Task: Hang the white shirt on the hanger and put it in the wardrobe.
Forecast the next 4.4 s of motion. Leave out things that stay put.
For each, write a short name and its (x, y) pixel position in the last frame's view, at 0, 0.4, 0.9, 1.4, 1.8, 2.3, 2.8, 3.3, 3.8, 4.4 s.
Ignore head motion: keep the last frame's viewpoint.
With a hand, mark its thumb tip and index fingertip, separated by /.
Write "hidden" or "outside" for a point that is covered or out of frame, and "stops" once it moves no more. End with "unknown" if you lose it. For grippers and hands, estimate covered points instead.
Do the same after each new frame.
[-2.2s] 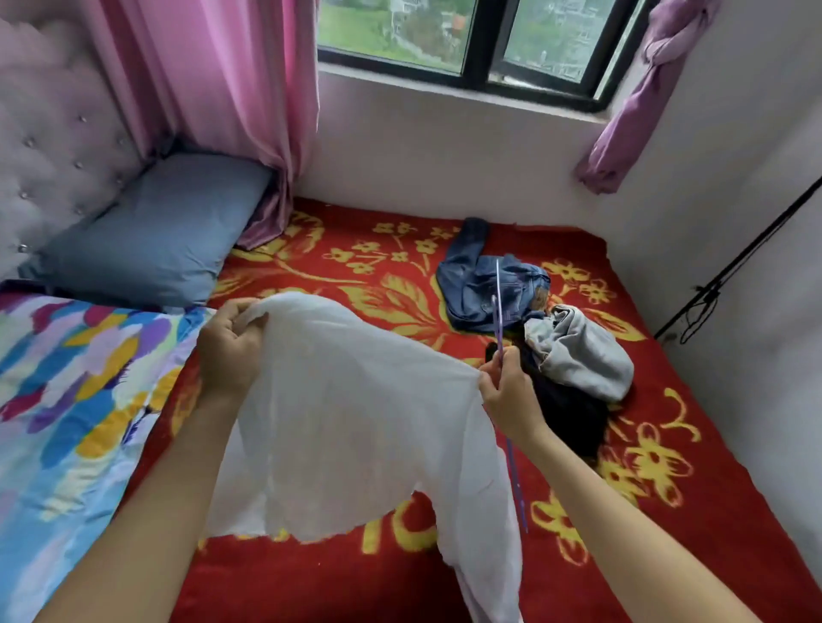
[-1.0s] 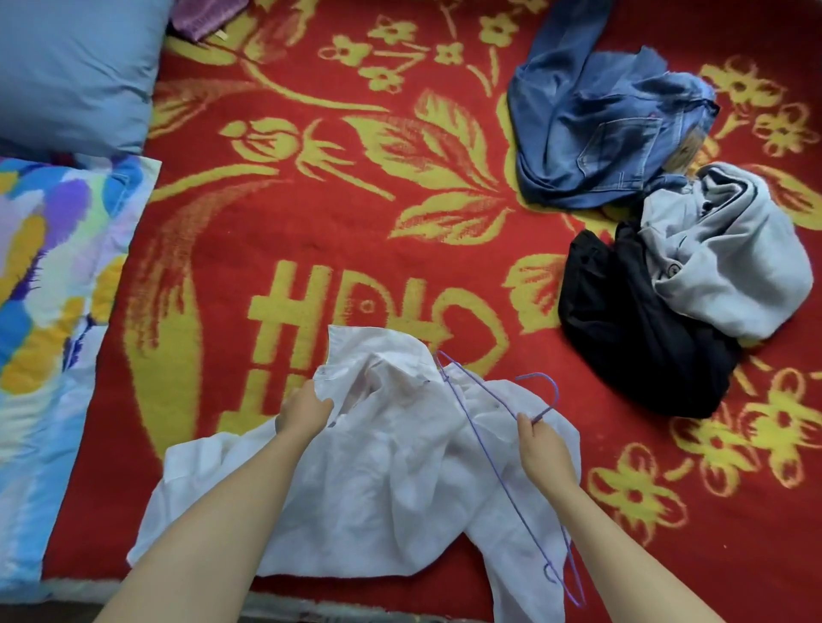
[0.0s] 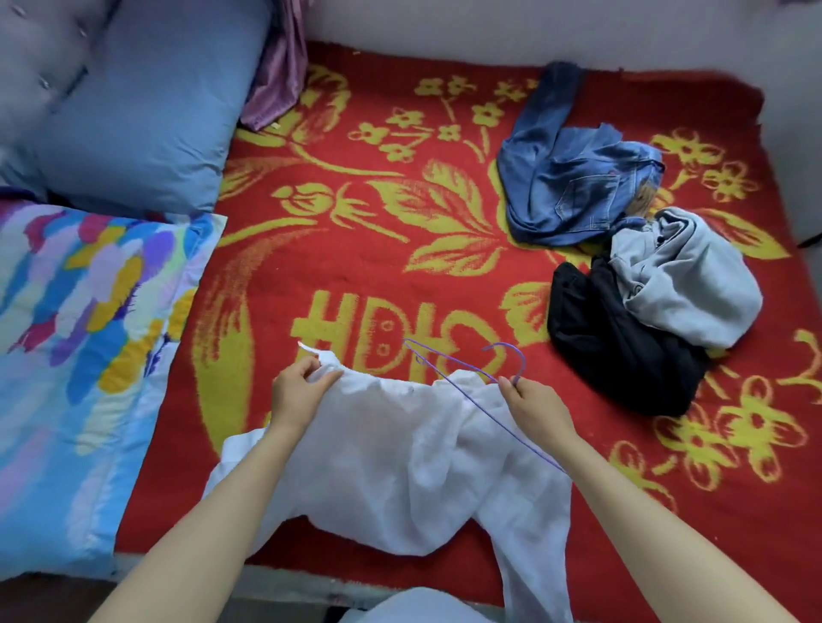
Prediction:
white shirt: (392, 462) (377, 516) outside (362, 607) (370, 600) (370, 599) outside outside (179, 535) (340, 563)
purple wire hanger: (498, 398) (497, 432) (440, 446) (422, 457) (434, 417) (437, 432) (418, 330) (413, 67) (242, 10) (288, 446)
left hand: (338, 371)/(318, 384) (240, 338)/(225, 373) (259, 380)/(242, 431) (204, 363)/(210, 416) (236, 397)/(234, 446) (309, 410)/(310, 394) outside/(1, 276) unknown
right hand: (502, 375)/(515, 407) (520, 389)/(564, 427) (461, 389)/(493, 440) (440, 376)/(474, 431) (472, 351)/(496, 417) (483, 354)/(519, 432) (631, 281)/(581, 294) (367, 474)/(346, 419) (344, 486)/(331, 456) (597, 256)/(625, 273)

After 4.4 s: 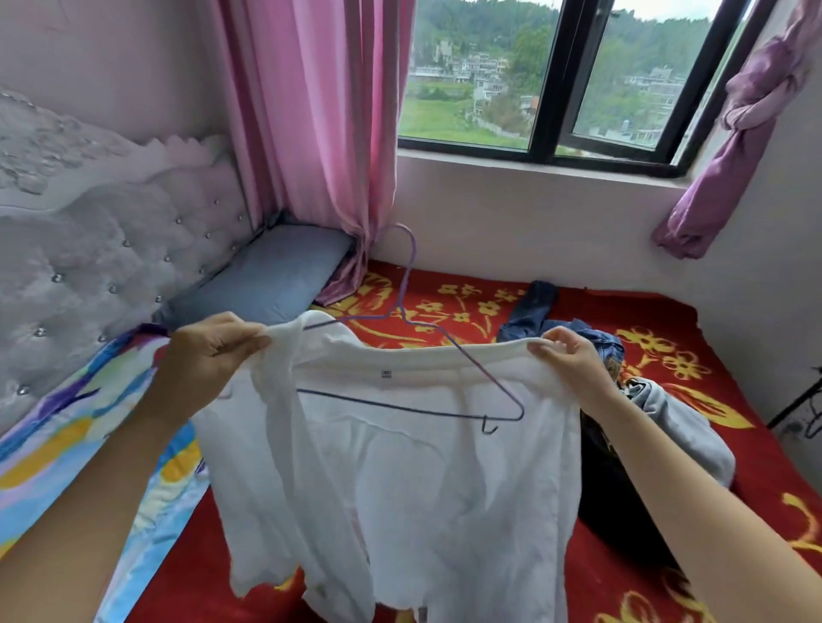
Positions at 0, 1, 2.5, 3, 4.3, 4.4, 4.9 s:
white shirt: (392, 469) (385, 419) (392, 437) (402, 428) (426, 449) (414, 464) outside
purple wire hanger: (396, 360) (396, 288) (405, 345) (418, 312) (419, 339) (404, 353) outside
left hand: (275, 334)/(290, 332) (279, 290)/(269, 282) (328, 332)/(355, 320) (321, 354)/(285, 325) (307, 355)/(322, 323) (285, 376)/(294, 352) unknown
right hand: (525, 345)/(537, 350) (478, 276)/(504, 297) (490, 316)/(491, 320) (500, 292)/(511, 311) (497, 321)/(517, 342) (481, 329)/(491, 346) outside

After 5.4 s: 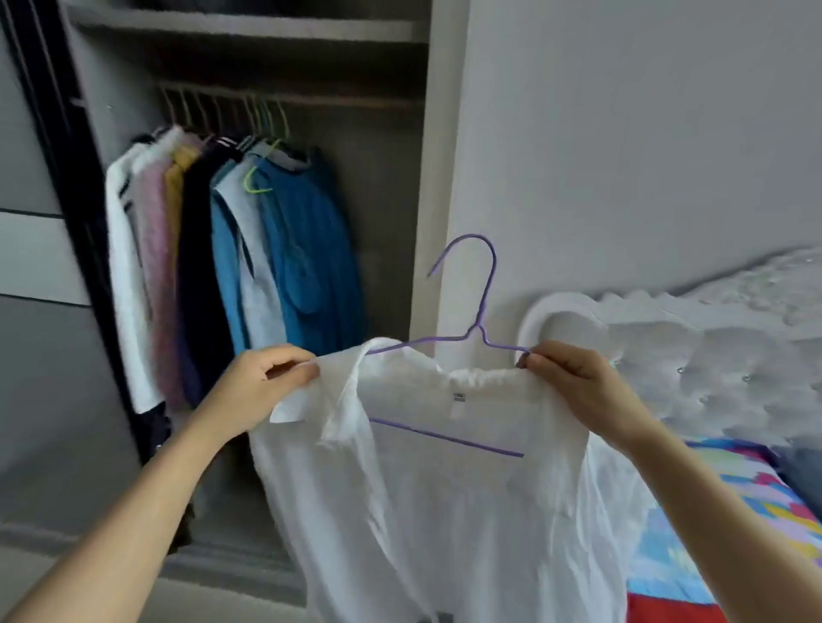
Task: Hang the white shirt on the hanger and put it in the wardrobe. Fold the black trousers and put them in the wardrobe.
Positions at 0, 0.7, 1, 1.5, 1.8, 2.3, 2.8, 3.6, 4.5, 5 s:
white shirt: (443, 495) (288, 374) (308, 302) (306, 241) (287, 225) (265, 196) (272, 203) (246, 245) hidden hidden
purple wire hanger: (462, 383) (357, 271) (338, 222) (345, 175) (334, 168) (312, 137) (291, 139) (277, 137) hidden hidden
left hand: (320, 368)/(336, 371) (131, 328)/(133, 307) (174, 288)/(167, 257) (243, 242)/(242, 231) (241, 193)/(243, 195) (231, 169)/(253, 173) (216, 166)/(237, 158) (266, 211)/(272, 217) (426, 437)/(459, 462) outside
right hand: (524, 356)/(519, 379) (383, 247)/(368, 252) (360, 195)/(346, 199) (359, 151)/(348, 161) (347, 143)/(341, 150) (316, 110)/(317, 115) (297, 126)/(291, 132) (315, 170)/(328, 179) outside unknown

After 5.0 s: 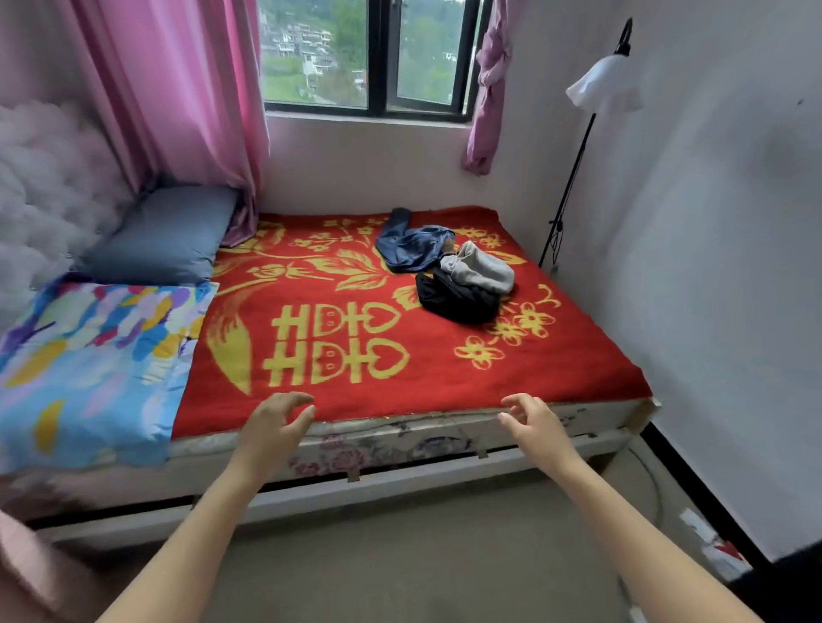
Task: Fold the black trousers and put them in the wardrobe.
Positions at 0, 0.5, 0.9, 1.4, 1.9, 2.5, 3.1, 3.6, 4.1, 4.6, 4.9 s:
black trousers: (456, 299) (456, 299) (456, 299) (456, 299) (456, 299) (456, 299) (455, 274) (392, 278) (366, 281) (394, 330) (399, 338)
left hand: (314, 406)/(314, 396) (381, 312)/(381, 317) (422, 298)/(420, 305) (440, 270)/(437, 275) (432, 286)/(429, 291) (416, 306)/(416, 312) (426, 296)/(428, 299) (356, 296)/(354, 307) (336, 301)/(334, 309) (342, 347)/(344, 356) (338, 364)/(338, 364)
right hand: (498, 409)/(499, 399) (528, 323)/(529, 321) (529, 319)/(531, 320) (502, 290)/(503, 291) (477, 294)/(482, 293) (472, 297)/(467, 295) (473, 273)/(465, 271) (390, 248)/(387, 244) (375, 214)/(373, 209) (447, 318)/(446, 319) (458, 333)/(459, 335)

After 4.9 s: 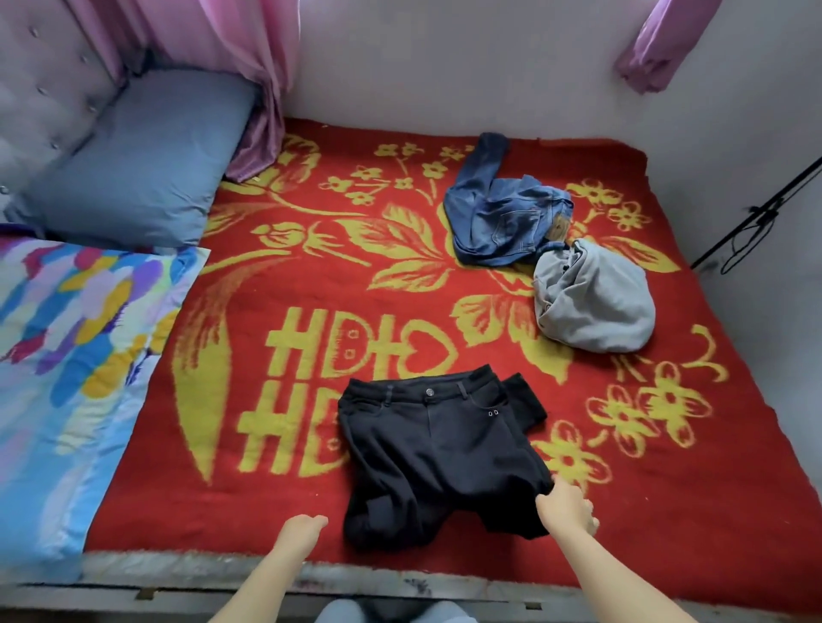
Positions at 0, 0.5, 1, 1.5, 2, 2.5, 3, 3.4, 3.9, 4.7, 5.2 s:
black trousers: (439, 456) (435, 458) (436, 472) (441, 470) (386, 442) (170, 367) (145, 403) (145, 403) (143, 409) (162, 391) (173, 391)
left hand: (321, 519)/(318, 534) (353, 450)/(337, 452) (365, 419)/(330, 416) (367, 431)/(368, 414) (256, 440)/(254, 431) outside (55, 493)/(25, 504) (176, 473)/(158, 470) (236, 415)/(229, 419) (288, 371)/(272, 364) (238, 382)/(231, 352)
right hand: (549, 500)/(549, 486) (499, 436)/(507, 422) (467, 409)/(497, 383) (481, 418)/(488, 418) (407, 332)/(410, 331) outside (173, 427)/(191, 404) (297, 452)/(310, 425) (324, 476)/(319, 438) (370, 357)/(393, 366) (410, 346)/(417, 343)

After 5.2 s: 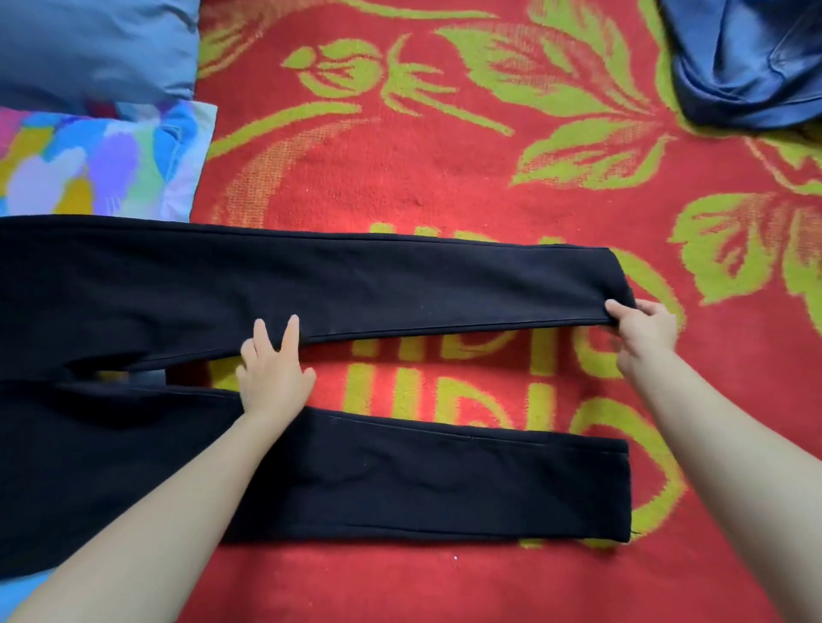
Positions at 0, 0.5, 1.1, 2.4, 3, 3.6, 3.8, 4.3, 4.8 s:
black trousers: (205, 379) (200, 392) (201, 383) (176, 457) (157, 466) (157, 466) (143, 452) (171, 441) (149, 456)
left hand: (307, 366)/(287, 313) (292, 364)/(288, 318) (146, 277)/(153, 221) (35, 498)/(45, 484) (110, 542)/(130, 490) outside outside outside outside
right hand: (604, 305)/(620, 300) (568, 339)/(588, 307) (444, 306)/(439, 244) (484, 602)/(475, 544) (437, 525)/(445, 472) (153, 585)/(148, 503) (113, 563)/(97, 489) (139, 516)/(111, 491) (133, 574)/(100, 546)

